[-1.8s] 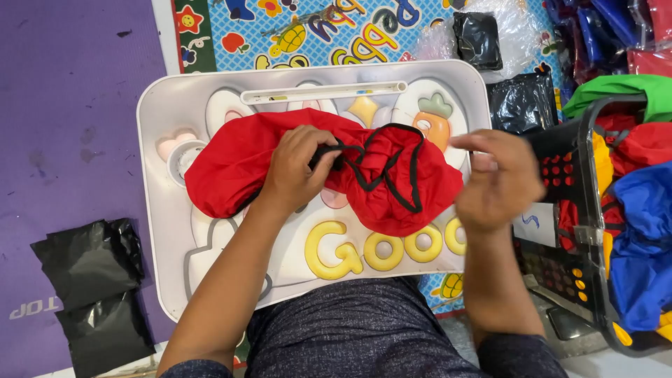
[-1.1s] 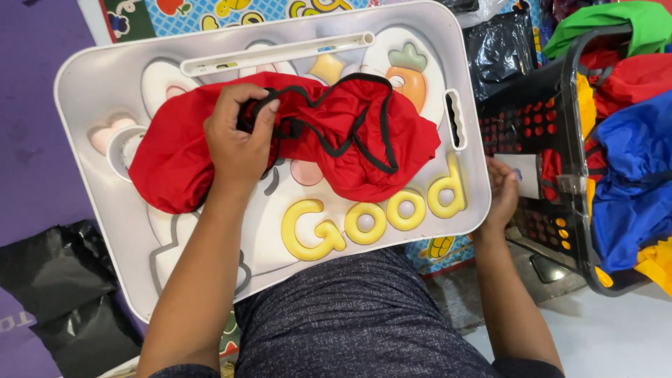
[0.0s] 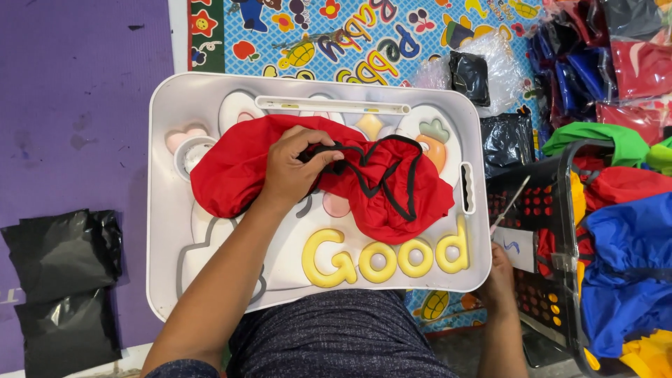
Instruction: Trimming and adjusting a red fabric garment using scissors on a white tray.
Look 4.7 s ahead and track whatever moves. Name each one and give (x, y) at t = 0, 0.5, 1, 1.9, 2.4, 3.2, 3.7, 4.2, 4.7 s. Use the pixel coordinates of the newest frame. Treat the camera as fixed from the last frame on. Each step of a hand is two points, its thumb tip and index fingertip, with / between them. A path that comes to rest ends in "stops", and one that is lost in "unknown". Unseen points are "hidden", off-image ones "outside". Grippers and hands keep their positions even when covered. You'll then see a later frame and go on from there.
red fabric garment with black trim: (328, 173) (328, 175) (330, 173) (330, 176) (329, 176) (338, 180) stops
pink-handled scissors: (498, 220) (514, 196) (424, 196) (426, 192) (431, 187) (426, 194) (414, 194) (417, 197) (408, 194)
left hand: (343, 153)/(333, 145) (337, 161)/(329, 143) (342, 168)/(338, 154) (351, 170)/(346, 161) (356, 170)/(350, 151) (342, 158)/(352, 151) (344, 161)/(353, 152) (347, 163)/(352, 153) (349, 163)/(351, 153)
right hand: (481, 252)/(484, 240) (491, 226)/(522, 215) (450, 235)/(455, 212) (447, 215)/(450, 204) (438, 227)/(452, 201) (446, 236)/(453, 215) (430, 235)/(436, 213) (415, 241)/(434, 222) (422, 238)/(428, 217)

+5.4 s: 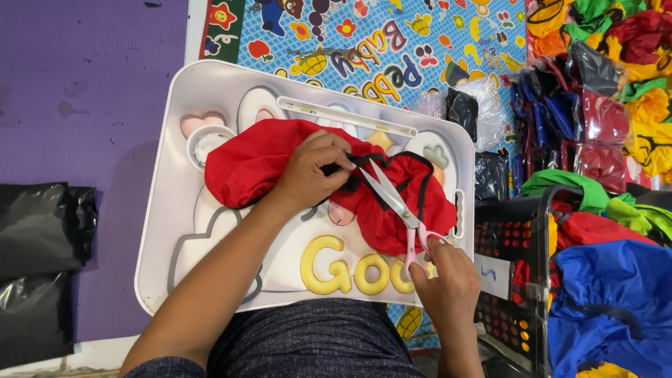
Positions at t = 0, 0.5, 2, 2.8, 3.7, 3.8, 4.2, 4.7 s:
pink-handled scissors: (408, 217) (410, 212) (434, 196) (421, 213) (416, 213) (414, 213) (408, 215) (429, 210)
left hand: (348, 173)/(348, 170) (345, 172)/(350, 157) (354, 186)/(366, 162) (354, 189)/(364, 166) (356, 173)/(366, 166) stops
right hand: (419, 261)/(428, 242) (425, 253)/(430, 236) (457, 223)/(457, 213) (441, 254)/(444, 231) (432, 260)/(438, 232) (428, 259)/(437, 230) (421, 261)/(427, 237) (423, 260)/(440, 234)

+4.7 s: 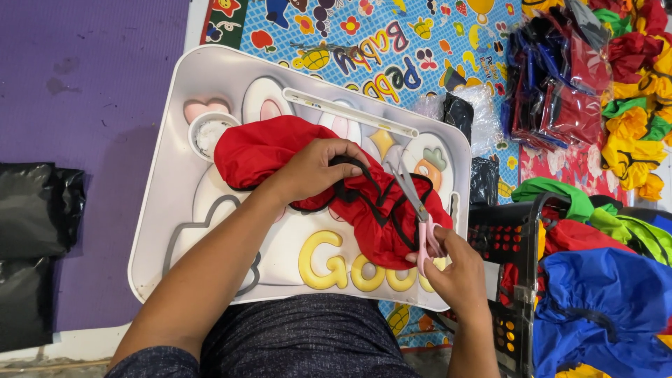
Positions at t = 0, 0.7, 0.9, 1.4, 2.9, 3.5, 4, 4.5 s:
pink-handled scissors: (421, 212) (401, 214) (413, 213) (429, 207) (420, 214) (439, 211) (426, 224) (413, 230)
right hand: (413, 260)/(430, 236) (413, 260)/(415, 237) (419, 253)/(417, 239) (426, 246)/(430, 237) (434, 256)/(441, 236) (438, 256)/(444, 237) (417, 271)/(437, 250) (419, 283)/(428, 260)

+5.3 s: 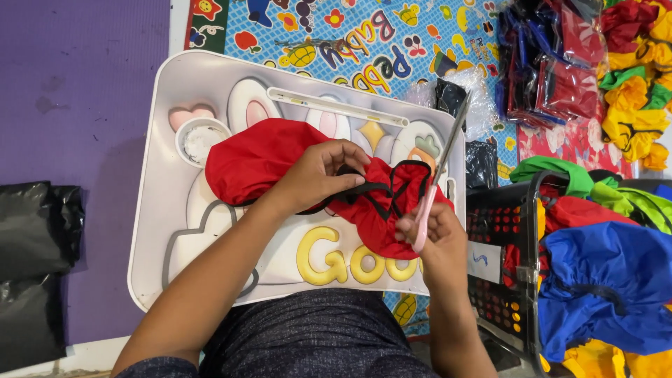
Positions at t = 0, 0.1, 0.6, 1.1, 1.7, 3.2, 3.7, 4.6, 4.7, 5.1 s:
pink-handled scissors: (435, 181) (427, 165) (415, 138) (423, 190) (411, 216) (413, 215) (424, 211) (411, 215) (409, 215) (397, 217)
left hand: (361, 183)/(367, 161) (363, 186)/(368, 165) (359, 202)/(373, 165) (355, 195)/(368, 160) (351, 191)/(360, 163) (351, 192)/(360, 168) (350, 191)/(359, 166) (355, 186)/(361, 155) (357, 184)/(361, 153) (355, 182)/(355, 150)
right hand: (400, 223)/(413, 212) (386, 205)/(404, 195) (375, 176)/(387, 169) (421, 230)/(431, 211) (423, 244)/(434, 232) (428, 243)/(436, 231) (436, 245)/(440, 232) (423, 243)/(431, 234) (421, 244)/(428, 235) (409, 250)/(410, 242)

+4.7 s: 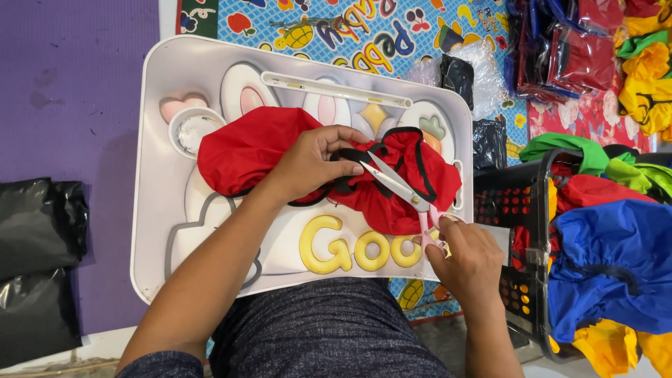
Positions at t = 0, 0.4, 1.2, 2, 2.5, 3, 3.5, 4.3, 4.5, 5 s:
red fabric garment with black trim: (333, 168) (331, 169) (331, 166) (331, 137) (326, 140) (338, 151) (375, 197) (367, 206) (366, 222) (352, 239)
pink-handled scissors: (418, 202) (405, 203) (415, 203) (450, 200) (442, 196) stops
left hand: (362, 171)/(366, 137) (360, 168)/(360, 135) (353, 171)/(358, 135) (337, 120)/(352, 122) (318, 133)/(322, 106) (333, 136)/(337, 134) (386, 189)/(393, 188) (382, 209)/(387, 206) (366, 206)/(372, 205) (381, 211)/(373, 195)
right hand: (431, 231)/(439, 221) (418, 237)/(419, 229) (414, 247)/(424, 227) (451, 240)/(455, 231) (440, 235)/(446, 227) (438, 240)/(447, 233) (380, 190)/(387, 185) (392, 198)/(396, 198) (396, 207)/(397, 206) (386, 209)/(395, 212)

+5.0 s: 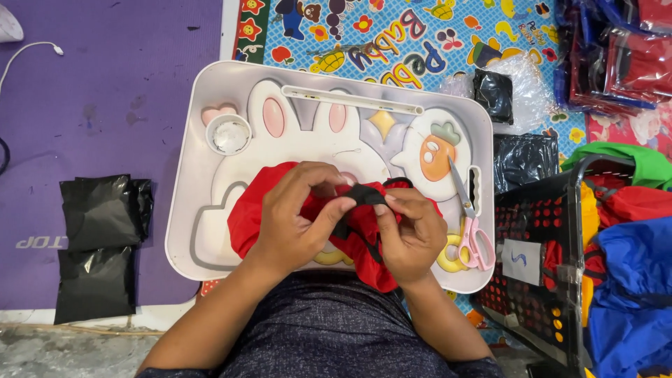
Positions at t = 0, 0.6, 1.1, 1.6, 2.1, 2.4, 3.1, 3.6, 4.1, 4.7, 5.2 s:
red fabric garment with black trim: (338, 220) (331, 215) (329, 217) (340, 219) (341, 219) (343, 230) (370, 220) (374, 216) (386, 197) (377, 174) (375, 169)
pink-handled scissors: (468, 209) (468, 209) (468, 209) (468, 209) (468, 209) (468, 209) (468, 209) (468, 209) (468, 209) (467, 209) (488, 220)
left hand: (354, 193)/(346, 178) (372, 234)/(370, 202) (353, 213)/(358, 185) (353, 204)/(359, 185) (358, 192)/(366, 191) (350, 188)/(360, 200) (372, 173)/(373, 176) (382, 178)/(382, 177) (378, 173)/(378, 175) (374, 179)/(378, 170) (384, 186)/(385, 179)
right hand: (378, 202)/(386, 204) (367, 214)/(375, 192) (398, 197)/(399, 195) (383, 196)/(374, 196) (375, 199)/(372, 200) (378, 198)/(369, 204) (388, 173)/(391, 172) (395, 163)/(392, 170) (455, 178)/(450, 180) (465, 252)/(480, 240) (463, 269)/(473, 245)

